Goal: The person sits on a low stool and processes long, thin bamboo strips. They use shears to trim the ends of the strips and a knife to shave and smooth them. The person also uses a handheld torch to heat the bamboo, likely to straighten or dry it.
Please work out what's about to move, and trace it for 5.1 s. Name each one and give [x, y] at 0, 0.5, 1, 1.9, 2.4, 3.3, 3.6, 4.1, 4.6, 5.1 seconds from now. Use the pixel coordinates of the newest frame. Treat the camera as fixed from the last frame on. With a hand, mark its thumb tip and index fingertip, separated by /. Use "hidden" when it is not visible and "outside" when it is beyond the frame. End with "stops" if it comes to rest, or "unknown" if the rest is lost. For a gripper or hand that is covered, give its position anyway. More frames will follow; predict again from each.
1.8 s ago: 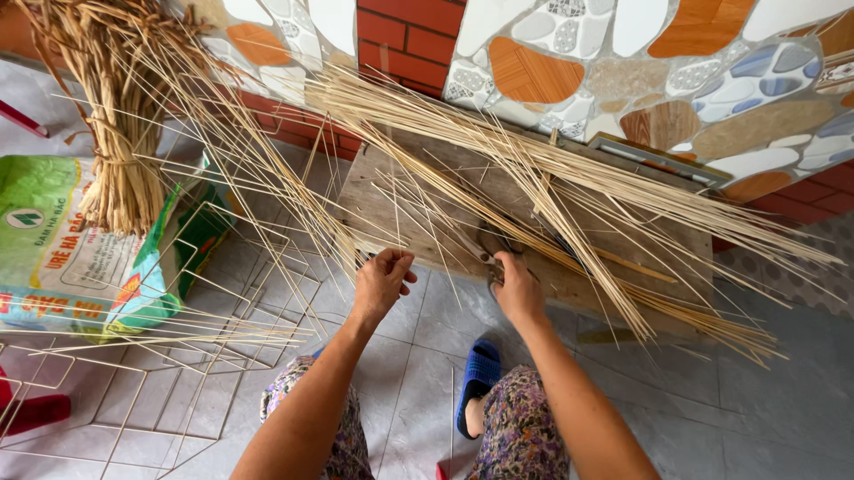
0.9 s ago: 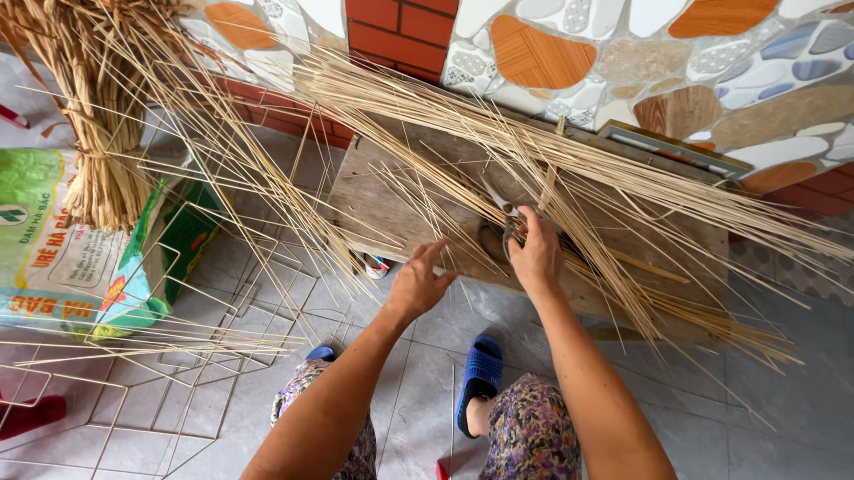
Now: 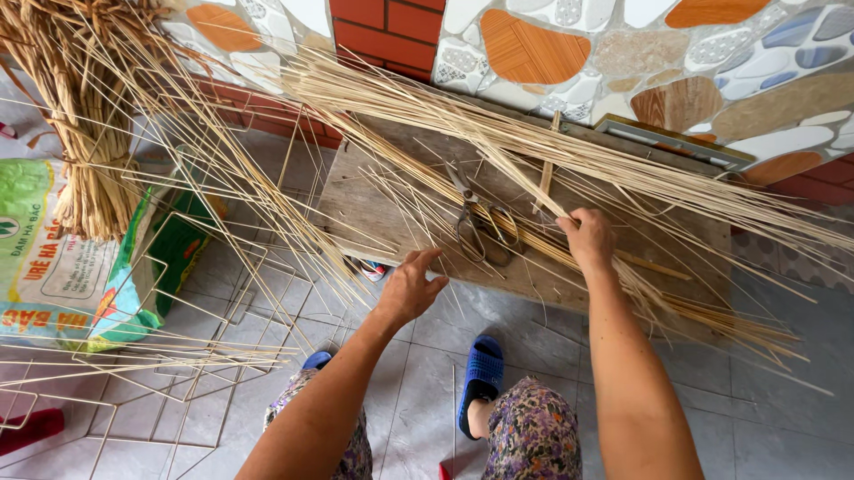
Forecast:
metal shears: [471, 203] [471, 203] [471, 203] [471, 203] [471, 203] [471, 203] [471, 203] [469, 205] [527, 200] [554, 273]
bundle of thin bamboo strips: [566, 220] [741, 87] [645, 102] [470, 131] [412, 161] [371, 178] [344, 173] [359, 176] [319, 217] [273, 402]
left hand: [445, 280]/[437, 247] [441, 267]/[434, 248] [438, 260]/[435, 243] [424, 242]/[448, 227] [435, 234]/[449, 233] [402, 220]/[415, 222] [365, 210]/[383, 207] [377, 221]/[385, 207] [364, 249]/[368, 251] [321, 400]/[324, 403]
right hand: [557, 219]/[571, 218] [718, 108]/[704, 111] [599, 126]/[589, 129] [462, 156]/[453, 183] [421, 200]/[410, 217] [426, 289]/[414, 297] [499, 230]/[490, 223] [487, 225]/[492, 202] [518, 201]/[522, 183] [515, 245]/[529, 226]

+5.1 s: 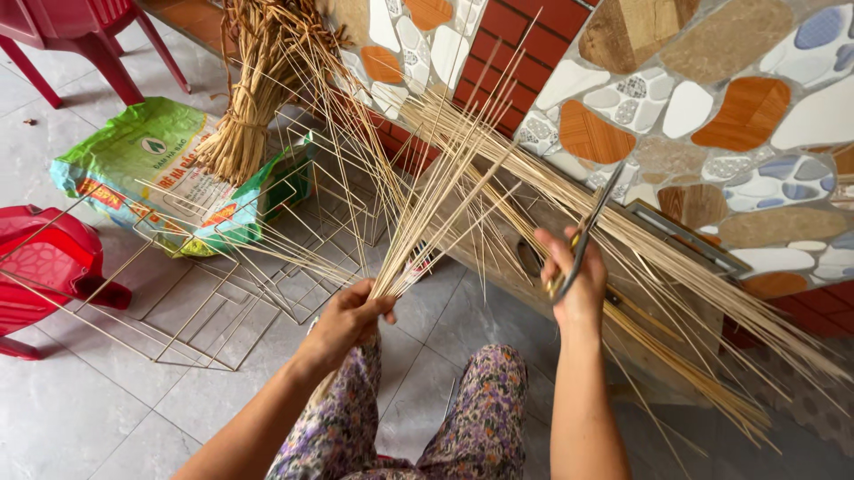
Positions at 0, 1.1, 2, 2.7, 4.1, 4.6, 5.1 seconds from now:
metal shears: [586, 229] [639, 276] [497, 354] [505, 340] [599, 365] [425, 382] [464, 321]
bundle of thin bamboo strips: [418, 224] [293, 263] [331, 284] [381, 274] [369, 249] [407, 256] [439, 269]
left hand: [389, 298]/[389, 302] [280, 335]/[283, 340] [286, 374]/[282, 375] [346, 361]/[343, 359] [363, 301]/[373, 306] [408, 305]/[415, 313] [419, 332]/[430, 330]
right hand: [556, 244]/[569, 234] [598, 269]/[621, 263] [486, 368]/[477, 349] [471, 343]/[481, 322] [566, 333]/[595, 337] [429, 367]/[431, 353] [449, 322]/[445, 308]

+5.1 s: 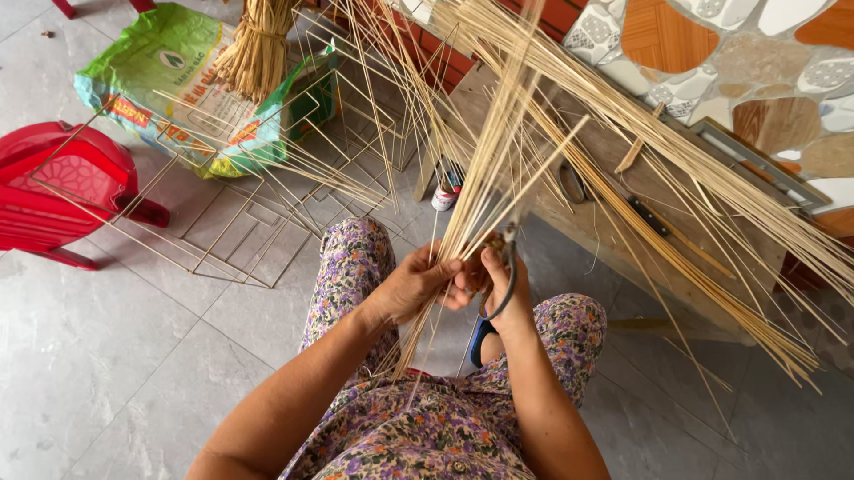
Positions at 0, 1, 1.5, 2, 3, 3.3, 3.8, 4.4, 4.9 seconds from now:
metal shears: [508, 247] [534, 242] [576, 188] [453, 122] [333, 125] [353, 142] [374, 132] [524, 116] [424, 138]
bundle of thin bamboo strips: [476, 193] [468, 196] [276, 191] [200, 194] [242, 168] [291, 152] [294, 149] [264, 139] [341, 126]
left hand: [455, 262]/[467, 260] [456, 261]/[455, 266] [313, 233]/[327, 232] [259, 222]/[270, 219] [293, 209]/[303, 202] [329, 201]/[339, 195] [329, 195]/[343, 193] [301, 177]/[313, 174] [364, 187]/[376, 185]
right hand: [488, 252]/[483, 237] [496, 252]/[513, 242] [532, 204]/[555, 190] [438, 148]/[451, 118] [322, 142]/[327, 130] [330, 163]/[336, 143] [354, 158]/[362, 139] [499, 146]/[504, 122] [398, 158]/[404, 141]

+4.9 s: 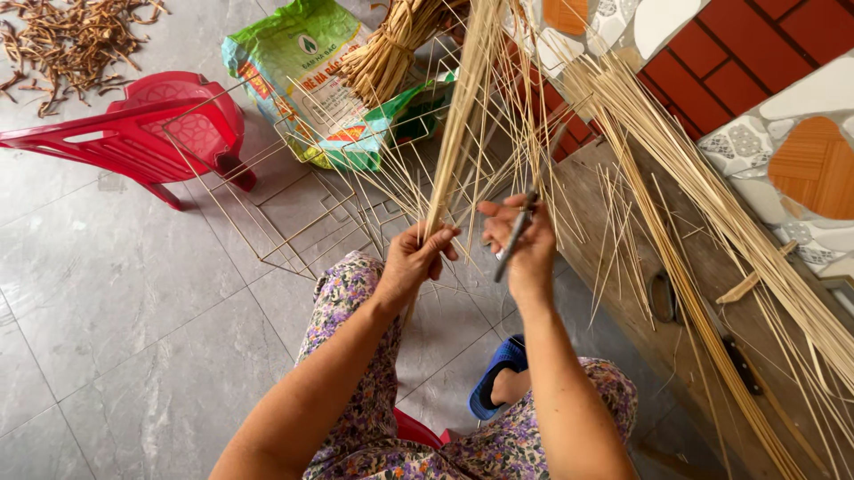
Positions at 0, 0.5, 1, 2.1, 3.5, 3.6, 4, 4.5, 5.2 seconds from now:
metal shears: [526, 211] [595, 181] [535, 187] [631, 174] [429, 147] [418, 152] [420, 154] [446, 149] [574, 120]
bundle of thin bamboo strips: [447, 167] [386, 163] [413, 169] [417, 163] [315, 153] [318, 154] [365, 156] [375, 169] [326, 166]
left hand: [446, 232]/[457, 232] [394, 225]/[404, 224] [426, 234]/[428, 224] [421, 216]/[430, 219] [344, 200]/[354, 202] [345, 202]/[355, 205] [378, 208]/[385, 211] [380, 217]/[389, 221] [349, 212]/[361, 215]
right hand: [492, 221]/[504, 206] [548, 185]/[568, 178] [493, 202]/[513, 188] [597, 185]/[616, 178] [423, 173]/[435, 152] [415, 171]/[426, 148] [392, 173]/[403, 160] [421, 163]/[431, 154] [533, 131]/[546, 127]

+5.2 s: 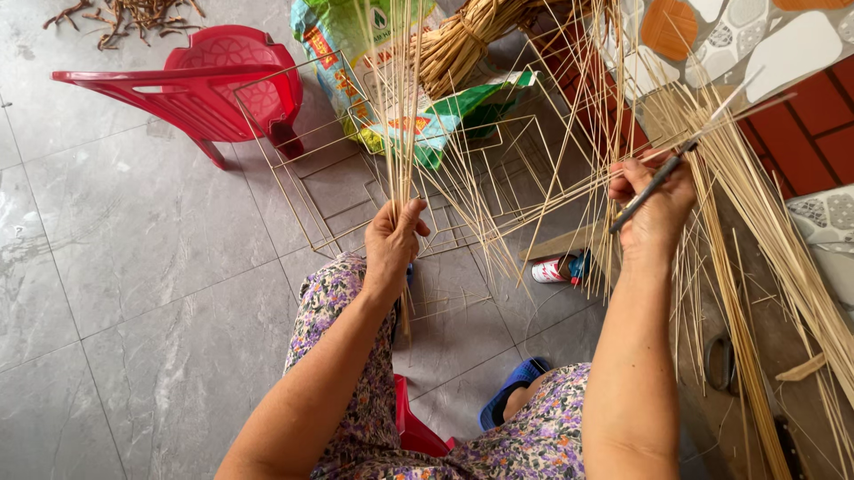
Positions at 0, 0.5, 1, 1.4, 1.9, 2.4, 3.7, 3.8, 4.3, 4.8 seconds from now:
metal shears: [678, 155] [512, 182] [581, 255] [572, 242] [726, 233] [618, 228] [650, 300] [639, 318] [627, 344] [631, 278]
bundle of thin bamboo strips: [402, 153] [474, 172] [369, 138] [442, 156] [317, 128] [578, 206] [507, 165] [518, 179] [583, 215] [587, 220]
left hand: [416, 205]/[425, 209] [481, 238]/[481, 234] [417, 170]/[420, 170] [482, 202]/[485, 205] [350, 154]/[371, 146] [547, 267]/[550, 267] [508, 233]/[513, 235] [515, 242]/[519, 244] [535, 281]/[538, 284] [549, 281]/[556, 284]
right hand: [628, 157]/[644, 155] [485, 205]/[493, 184] [540, 270]/[546, 252] [521, 233]/[542, 230] [666, 239]/[683, 222] [585, 234]/[600, 215] [633, 306]/[623, 278] [618, 327]/[612, 300] [604, 358]/[601, 346] [583, 274]/[608, 266]

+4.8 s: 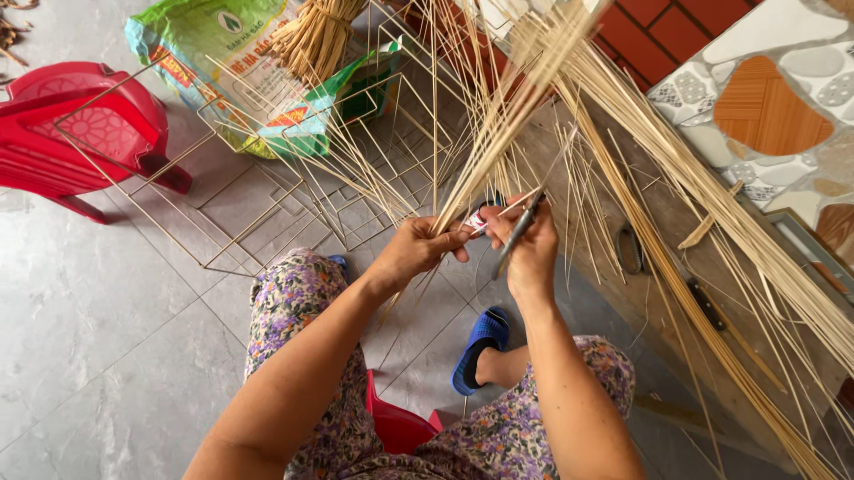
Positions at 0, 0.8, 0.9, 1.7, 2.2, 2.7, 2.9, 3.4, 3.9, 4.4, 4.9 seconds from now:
metal shears: [534, 207] [712, 192] [687, 165] [422, 199] [412, 172] [417, 163] [442, 159] [522, 146] [419, 148] [420, 134] [465, 134]
bundle of thin bamboo strips: [480, 167] [366, 143] [366, 143] [342, 144] [249, 140] [344, 138] [399, 137] [394, 135] [322, 132] [366, 139] [386, 157]
left hand: [465, 233]/[475, 235] [392, 192]/[395, 183] [396, 193]/[394, 176] [386, 188]/[383, 190] [285, 184]/[306, 176] [357, 190]/[363, 192] [397, 200]/[405, 198] [392, 194]/[403, 196] [337, 183]/[341, 182] [373, 191]/[372, 195] [402, 201]/[403, 205]
right hand: [493, 217]/[512, 202] [670, 199]/[698, 188] [666, 184]/[683, 169] [402, 217]/[408, 200] [398, 190]/[409, 174] [393, 180]/[402, 167] [414, 176]/[425, 161] [481, 163]/[500, 150] [408, 165]/[420, 143] [393, 145]/[404, 135] [432, 151]/[446, 140]

